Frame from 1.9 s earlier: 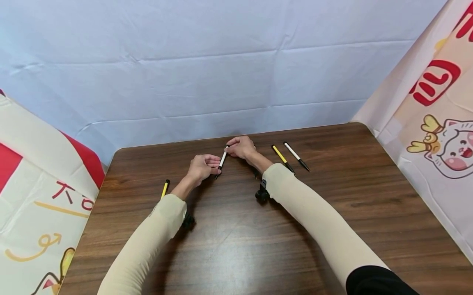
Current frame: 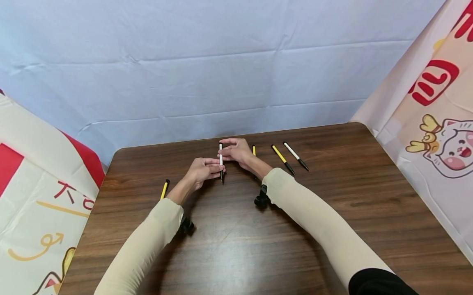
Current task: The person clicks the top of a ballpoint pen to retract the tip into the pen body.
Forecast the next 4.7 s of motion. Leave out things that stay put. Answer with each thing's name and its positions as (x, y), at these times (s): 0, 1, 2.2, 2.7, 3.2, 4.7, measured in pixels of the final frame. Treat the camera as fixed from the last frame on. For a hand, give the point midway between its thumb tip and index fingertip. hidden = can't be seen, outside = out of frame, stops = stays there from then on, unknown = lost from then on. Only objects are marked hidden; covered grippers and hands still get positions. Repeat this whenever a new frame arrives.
white ballpoint pen: (221, 162) (219, 164) (215, 171) (209, 176) (202, 184) (198, 199)
left hand: (228, 165) (227, 165) (222, 173) (218, 179) (213, 187) (206, 200)
right hand: (225, 147) (224, 147) (220, 153) (216, 158) (211, 166) (205, 180)

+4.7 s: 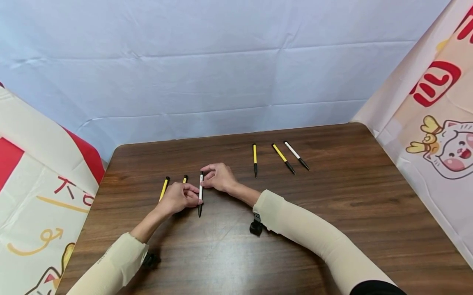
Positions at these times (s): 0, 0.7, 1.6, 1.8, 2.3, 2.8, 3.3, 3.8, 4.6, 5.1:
white ballpoint pen: (201, 194) (202, 195) (202, 184) stops
left hand: (207, 198) (207, 197) (212, 178) (216, 173) (224, 161) (233, 158) (246, 158) (255, 161) (259, 162) (260, 162)
right hand: (206, 177) (206, 178) (217, 170) (221, 167) (235, 157) (251, 145) (258, 143) (259, 146) stops

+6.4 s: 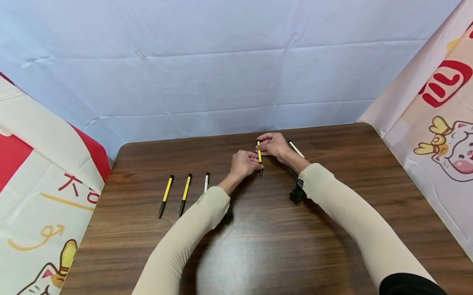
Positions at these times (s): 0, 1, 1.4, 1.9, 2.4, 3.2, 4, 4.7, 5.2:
yellow ballpoint pen: (259, 158) (258, 158) (256, 158) (256, 158) (255, 158) (253, 159) (244, 165) (236, 177) (230, 183)
left hand: (266, 163) (266, 161) (264, 160) (264, 160) (263, 161) (261, 162) (251, 169) (242, 180) (236, 187)
right hand: (261, 144) (259, 142) (257, 142) (258, 142) (258, 143) (256, 143) (246, 149) (239, 158) (233, 166)

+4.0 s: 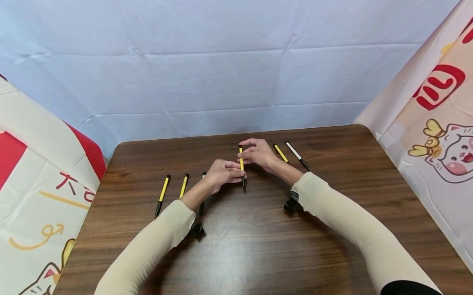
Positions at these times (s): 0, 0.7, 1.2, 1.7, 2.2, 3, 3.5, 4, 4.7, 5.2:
yellow ballpoint pen: (242, 166) (236, 177) (229, 183) (226, 187) (225, 189) (226, 192) (226, 193) (222, 191) stops
left hand: (249, 170) (240, 181) (234, 188) (232, 194) (232, 197) (231, 196) (230, 194) (231, 185) (244, 171) (259, 165)
right hand: (244, 150) (236, 159) (231, 167) (228, 172) (228, 175) (228, 177) (230, 177) (238, 171) (255, 160) (268, 148)

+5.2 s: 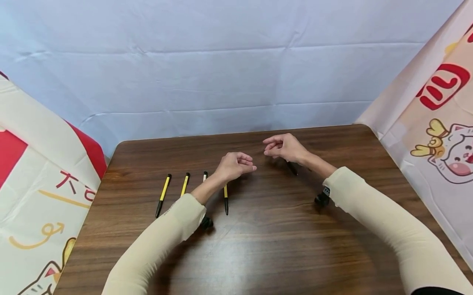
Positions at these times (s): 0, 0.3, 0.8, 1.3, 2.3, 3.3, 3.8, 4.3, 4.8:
yellow ballpoint pen: (292, 168) (292, 168) (292, 168) (287, 160) (284, 160) stops
left hand: (260, 164) (267, 163) (277, 160) (287, 161) (296, 164) (297, 165) (296, 166) (296, 166) (295, 163)
right hand: (270, 147) (276, 143) (284, 141) (283, 144) (280, 145) (283, 146) (282, 145) (282, 144) (283, 140)

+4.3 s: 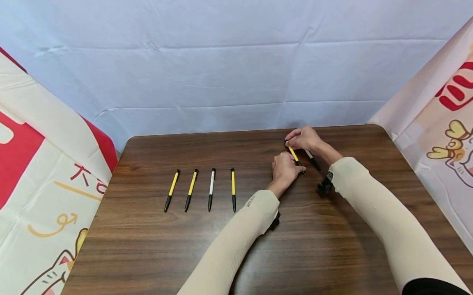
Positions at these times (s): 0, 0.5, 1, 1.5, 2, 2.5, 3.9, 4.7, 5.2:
yellow ballpoint pen: (295, 157) (294, 156) (294, 154) (292, 153) (292, 155) (289, 155) (282, 156) (270, 164) (261, 175)
left hand: (305, 165) (304, 162) (302, 161) (301, 160) (300, 160) (298, 160) (292, 162) (278, 171) (270, 181)
right hand: (291, 142) (293, 139) (293, 137) (292, 136) (291, 137) (290, 138) (284, 139) (272, 146) (263, 156)

